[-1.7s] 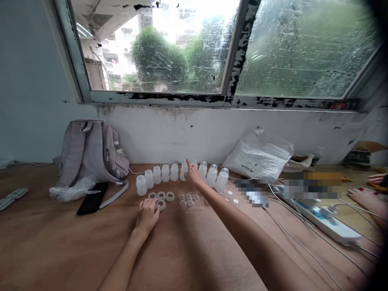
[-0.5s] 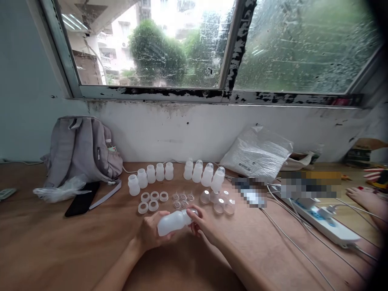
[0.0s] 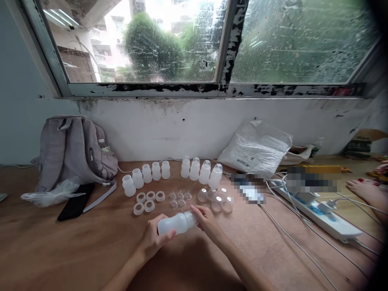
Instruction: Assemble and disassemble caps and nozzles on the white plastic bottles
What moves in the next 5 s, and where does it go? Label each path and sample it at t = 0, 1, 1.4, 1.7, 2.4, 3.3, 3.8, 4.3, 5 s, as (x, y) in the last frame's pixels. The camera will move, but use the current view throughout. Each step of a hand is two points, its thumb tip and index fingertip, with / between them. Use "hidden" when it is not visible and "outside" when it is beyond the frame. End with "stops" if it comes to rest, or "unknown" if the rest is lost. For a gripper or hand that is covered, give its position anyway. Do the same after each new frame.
white plastic bottle: (173, 225) (163, 226) (166, 226) (166, 225) (176, 231) (177, 231) (165, 222) (167, 221) (162, 209)
clear dome cap: (195, 217) (200, 210) (204, 207) stops
white screw ring: (189, 219) (179, 215) (181, 216) (182, 215) (190, 222) (194, 224) (181, 213) (184, 215) (183, 224)
clear silicone nozzle: hidden (186, 211) (188, 212) (188, 211) hidden (201, 220) (189, 209) (190, 212) (183, 221)
left hand: (174, 231)/(171, 229) (161, 232)/(162, 218) (164, 232)/(165, 217) (165, 231)/(165, 216) (177, 240)/(175, 223) (176, 227)/(175, 236) (161, 217)/(163, 225) (168, 220)/(164, 226) (165, 217)/(158, 208)
right hand: (191, 206)/(194, 219) (202, 199)/(204, 211) (203, 203)/(205, 199) (207, 203)/(206, 196) (187, 210)/(190, 220) (190, 213)/(194, 224) (193, 208)/(192, 203) (193, 206)/(194, 213) (183, 217)/(183, 216)

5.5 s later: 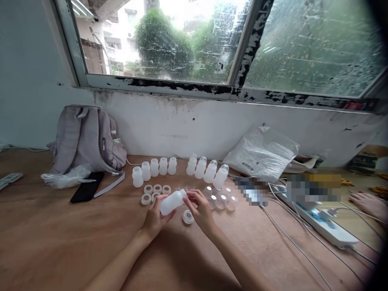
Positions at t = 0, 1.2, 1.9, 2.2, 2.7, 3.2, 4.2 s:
white plastic bottle: (172, 202) (181, 167) stops
white screw ring: (189, 217) (189, 217) (189, 216) (183, 214) (178, 215) (178, 214) (175, 211)
left hand: (173, 210)/(168, 198) (163, 206)/(167, 194) (166, 209)/(171, 200) (170, 216)/(177, 205) (177, 223)/(183, 209) (177, 220)/(183, 209) (174, 216)/(175, 206)
right hand: (185, 198)/(184, 197) (183, 162)/(182, 163) (184, 215)/(185, 205) (184, 217)/(186, 212) (182, 219)/(184, 215) (182, 219)/(186, 219) (185, 212)/(189, 212)

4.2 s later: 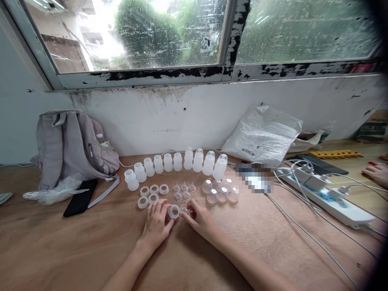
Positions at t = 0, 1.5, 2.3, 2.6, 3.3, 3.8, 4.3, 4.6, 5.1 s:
white plastic bottle: (188, 160) (188, 160) (187, 160) (187, 160) (186, 183) (177, 218) (174, 216) (166, 211) (161, 206)
clear dome cap: (189, 150) (189, 150) (188, 151) (188, 152) (203, 177) (197, 208) (197, 211) (210, 194) (241, 207)
white screw ring: (173, 212) (164, 199) stops
white screw ring: hidden hidden hidden hidden (197, 179) (191, 211) (192, 213) (180, 205) (175, 196)
clear silicone nozzle: (187, 212) (194, 195) stops
clear silicone nozzle: hidden hidden hidden hidden hidden hidden hidden (187, 201) (181, 192)
left hand: (172, 218)/(173, 207) (157, 207)/(157, 200) (163, 208)/(161, 196) (163, 208)/(161, 196) (168, 211)/(164, 194) (178, 227)/(176, 211) (178, 223)/(173, 215) (163, 208)/(166, 214) (162, 205)/(163, 208)
right hand: (183, 213)/(188, 212) (196, 197)/(194, 192) unknown

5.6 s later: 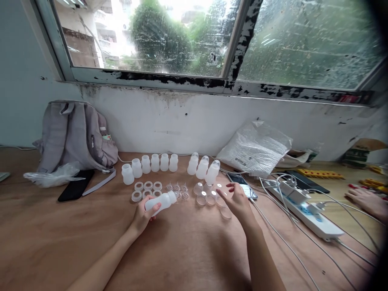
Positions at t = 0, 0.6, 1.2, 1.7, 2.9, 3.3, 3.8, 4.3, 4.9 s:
white plastic bottle: (158, 204) (170, 218) (171, 217) (165, 212) (162, 206) (166, 207) (158, 196) (167, 199) (171, 204)
white screw ring: (172, 197) (183, 210) (186, 212) (181, 205) (179, 201) (182, 201) (179, 207) (171, 215) (171, 215)
clear silicone nozzle: (178, 195) (185, 201) (193, 207) (187, 201) (185, 198) (188, 198) (181, 205) (169, 213) hidden
left hand: (160, 204)/(158, 202) (170, 227)/(168, 212) (175, 222)/(170, 217) (162, 203)/(168, 217) (164, 210)/(162, 207) (166, 210)/(166, 204) (153, 198)/(154, 189) (163, 211)/(160, 191) (167, 216)/(164, 198)
right hand: (217, 191)/(225, 188) (181, 200)/(183, 208) (184, 201)/(187, 212) (180, 206)/(184, 196) (187, 197)/(187, 200) (190, 197)/(190, 197) (183, 202)/(183, 204) (179, 207)/(181, 194) (183, 205)/(185, 204)

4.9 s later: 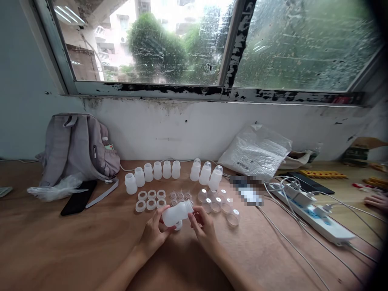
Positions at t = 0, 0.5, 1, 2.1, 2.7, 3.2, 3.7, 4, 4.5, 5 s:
white plastic bottle: (176, 214) (177, 213) (194, 178) (184, 171) stops
white screw ring: (178, 226) (178, 226) (176, 225) (165, 215) (170, 217) (173, 219) (175, 223) (182, 207) (189, 201) (187, 203)
clear silicone nozzle: hidden hidden (176, 221) (167, 212) (169, 215) (170, 218) (171, 222) (170, 217) (171, 217) (175, 215)
left hand: (173, 226)/(169, 207) (173, 225)/(166, 204) (176, 230)/(176, 220) (166, 217)/(168, 211) (167, 215)/(168, 215) (167, 218)/(169, 219) (167, 226)/(174, 224) (169, 222)/(171, 215) (171, 223)/(171, 218) (173, 229)/(177, 219)
right hand: (189, 215)/(191, 214) (190, 213)/(191, 215) (200, 185)/(202, 187) (181, 173)/(181, 168) (170, 224)/(167, 211) (170, 227)/(171, 216) (172, 229)/(175, 223) (180, 210)/(182, 204) (186, 202)/(189, 197) (185, 203)/(188, 199)

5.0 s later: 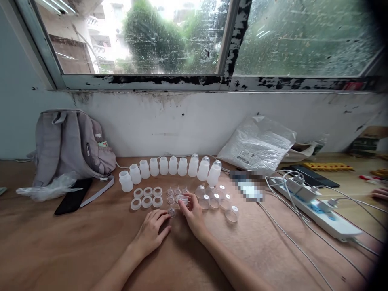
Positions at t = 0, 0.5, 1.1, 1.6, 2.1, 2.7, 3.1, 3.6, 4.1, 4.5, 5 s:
white plastic bottle: (193, 167) (193, 167) (193, 167) (193, 167) (193, 167) (191, 169) (193, 168) (172, 210) (175, 229) (180, 229) (166, 217)
clear dome cap: (195, 158) (195, 158) (195, 158) (195, 158) (195, 158) (196, 158) (200, 159) (191, 190) (194, 216) (199, 215) (222, 193)
white screw ring: (182, 200) (181, 204) (154, 222) (133, 218) stops
left hand: (168, 227)/(172, 216) (166, 223)/(168, 205) (148, 231)/(153, 228) (137, 222)/(133, 219) (159, 211)/(161, 209) (166, 218)/(170, 216) (163, 218)/(169, 214) (170, 223)/(165, 204) (175, 240)/(177, 215) (182, 241)/(182, 217) (166, 214)/(171, 210)
right hand: (181, 201)/(183, 196) (178, 209)/(182, 198) (163, 230)/(164, 217) (167, 221)/(166, 213) (172, 217)/(169, 215) (194, 163)/(191, 156) (194, 162)/(195, 156) (186, 191)/(188, 186) (189, 204)/(194, 218) (197, 203)/(203, 216) (217, 189)/(217, 186)

